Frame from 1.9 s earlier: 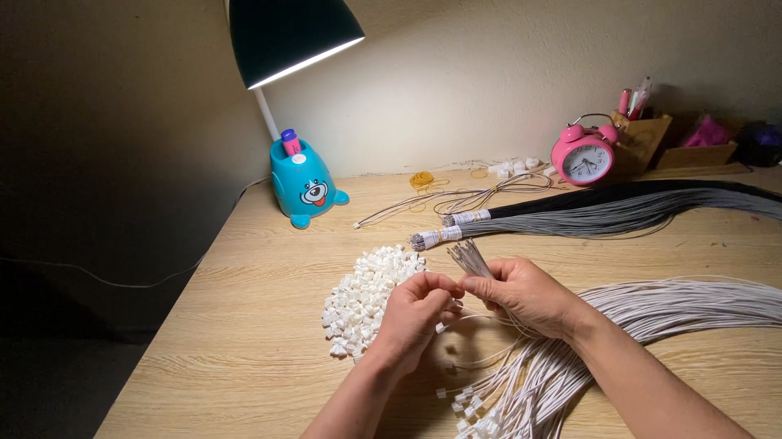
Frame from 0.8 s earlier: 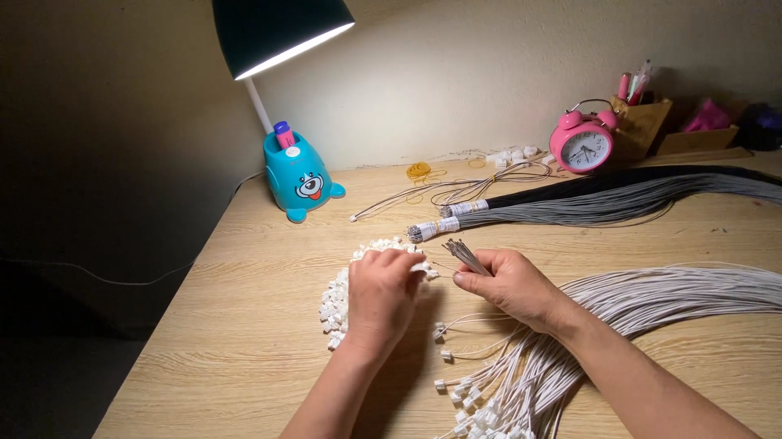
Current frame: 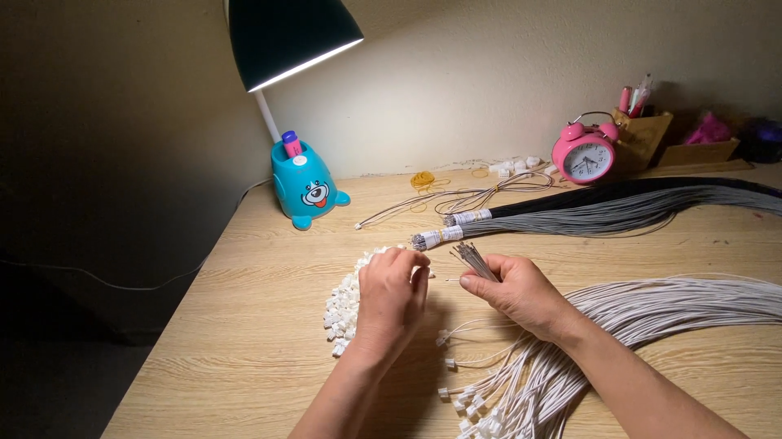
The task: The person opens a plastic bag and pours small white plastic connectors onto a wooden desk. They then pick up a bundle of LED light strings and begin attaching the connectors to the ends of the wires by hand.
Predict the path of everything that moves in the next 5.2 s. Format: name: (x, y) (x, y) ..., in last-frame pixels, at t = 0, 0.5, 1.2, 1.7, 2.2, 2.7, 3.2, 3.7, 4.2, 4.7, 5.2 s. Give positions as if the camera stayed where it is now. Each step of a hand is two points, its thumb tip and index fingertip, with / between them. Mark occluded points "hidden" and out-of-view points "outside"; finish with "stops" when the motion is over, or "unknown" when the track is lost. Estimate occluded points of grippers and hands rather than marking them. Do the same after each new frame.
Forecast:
small white plastic connector: hidden (436, 267) (448, 275) (454, 280) hidden hidden hidden hidden hidden hidden hidden
left hand: (423, 271)/(425, 268) (433, 263)/(437, 259) (443, 273)/(448, 277) (449, 274)/(454, 282) (453, 283)/(452, 294) (446, 269)/(446, 264) (446, 274)/(445, 279) (430, 282)/(431, 266) (428, 282)/(421, 289) (415, 285)/(416, 287) (438, 265)/(448, 263)
right hand: (461, 281)/(463, 278) (466, 274)/(466, 275) (464, 279)/(469, 281) (462, 284)/(469, 291) (463, 285)/(470, 292) (454, 296)/(469, 303) (456, 278)/(463, 283) (458, 276)/(462, 288) (460, 273)/(464, 285) (461, 275)/(462, 285) (464, 272)/(469, 279)

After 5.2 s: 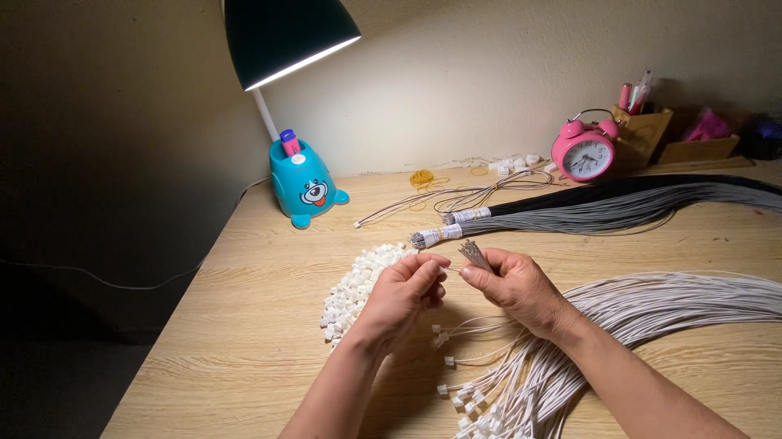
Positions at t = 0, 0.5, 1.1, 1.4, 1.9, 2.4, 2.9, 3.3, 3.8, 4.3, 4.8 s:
bundle of white wires: (477, 257) (479, 262) (479, 263) (477, 263) (477, 265) (478, 263) (474, 270) (481, 259) (467, 273) stops
small white plastic connector: (439, 266) (441, 274) (441, 277) (440, 278) (443, 276) (447, 274) (450, 279) hidden hidden hidden hidden
left hand: (437, 263)/(447, 261) (435, 264)/(448, 265) (436, 266)/(449, 267) (436, 267)/(447, 266) (436, 265)/(447, 265) (440, 266)/(448, 266) (446, 278)/(452, 271) (452, 313)/(459, 311) (446, 269)/(444, 270) (412, 271)/(416, 265) (411, 287)/(409, 292)
right hand: (463, 269)/(468, 277) (462, 283)/(464, 282) (462, 282)/(466, 283) (460, 283)/(464, 284) (458, 282)/(459, 284) (461, 279)/(466, 282) (464, 278)/(467, 283) (458, 272)/(472, 289) (447, 291)/(465, 306) (458, 283)/(471, 289) (457, 286)/(468, 290)

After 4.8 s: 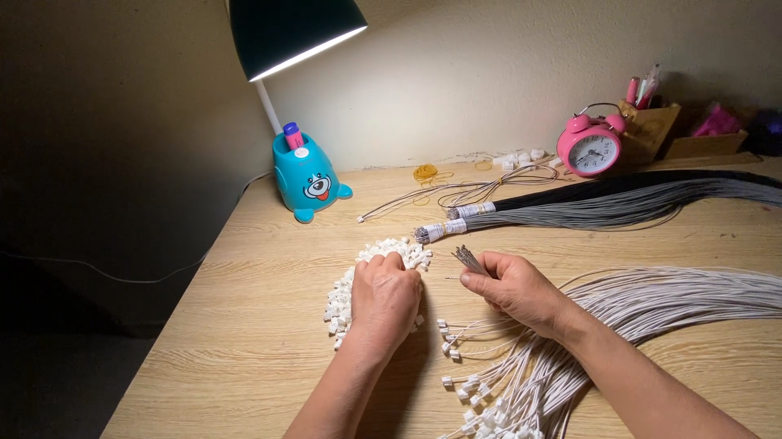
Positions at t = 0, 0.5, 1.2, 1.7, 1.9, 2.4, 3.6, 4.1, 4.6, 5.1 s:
small white plastic connector: hidden (442, 264) (447, 268) (449, 268) (448, 268) (449, 270) (456, 274) hidden hidden hidden
left hand: (415, 282)/(412, 286) (440, 266)/(444, 258) (443, 264)/(449, 265) (445, 264)/(447, 262) (444, 265)/(447, 260) (444, 266)/(450, 262) (453, 271)/(458, 268) (463, 314)/(469, 305) (450, 271)/(452, 270) (407, 296)/(415, 288)
right hand: (461, 281)/(472, 285) (465, 272)/(473, 276) (467, 270)/(469, 268) (465, 276)/(472, 275) (465, 274)/(471, 275) (467, 272)/(471, 274) (463, 274)/(469, 279) (460, 277)/(472, 279) (462, 276)/(472, 280) (459, 284)/(464, 288)

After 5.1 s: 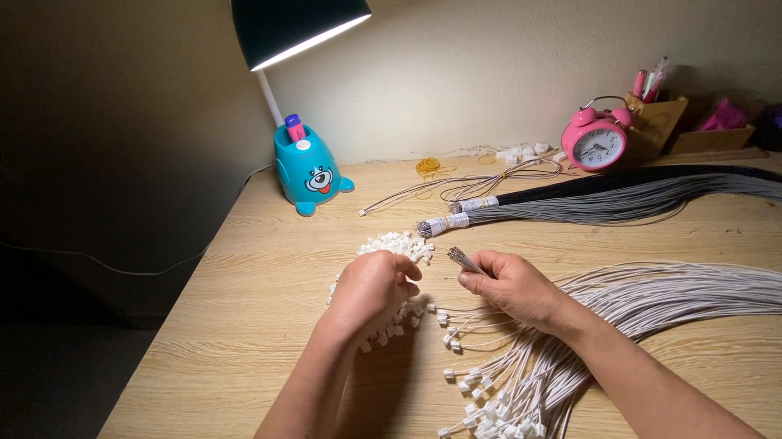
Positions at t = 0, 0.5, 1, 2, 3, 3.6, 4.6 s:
bundle of white wires: (467, 262) (466, 277) (465, 275) (480, 251) (482, 251) (482, 251) (480, 257)
small white plastic connector: hidden hidden hidden (440, 259) (450, 265) (452, 267) (457, 270)
left hand: (409, 290)/(417, 281) (423, 326)/(421, 310) (420, 302)/(411, 298) (441, 260)/(442, 246) (451, 272)/(447, 253) (452, 271)/(447, 254) (458, 274)/(453, 259)
right hand: (461, 278)/(466, 282) (467, 295)/(471, 303) (468, 297)/(466, 301) (466, 263)/(477, 273) (467, 267)/(472, 268) (470, 272)/(473, 269) (468, 275)/(474, 278)

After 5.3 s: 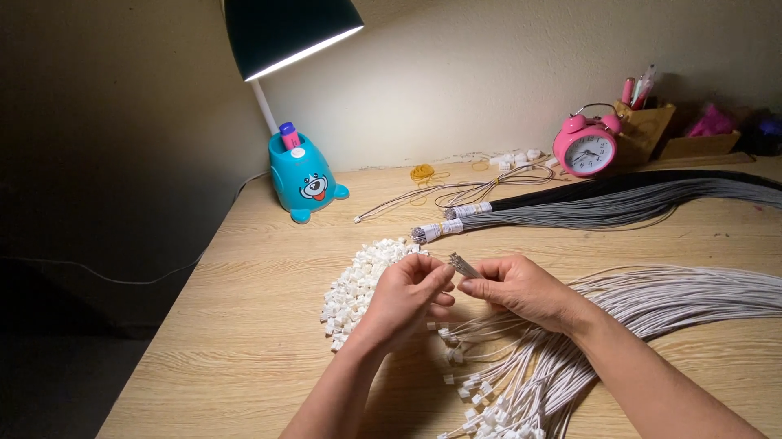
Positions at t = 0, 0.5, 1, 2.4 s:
bundle of white wires: (466, 268) (469, 260) (469, 260) (479, 258)
left hand: (451, 270)/(448, 274) (446, 273)/(449, 278) (411, 284)/(411, 278) (452, 284)/(441, 261)
right hand: (460, 287)/(472, 295) (463, 276)/(470, 283) (463, 279)/(470, 283) (462, 275)/(465, 276)

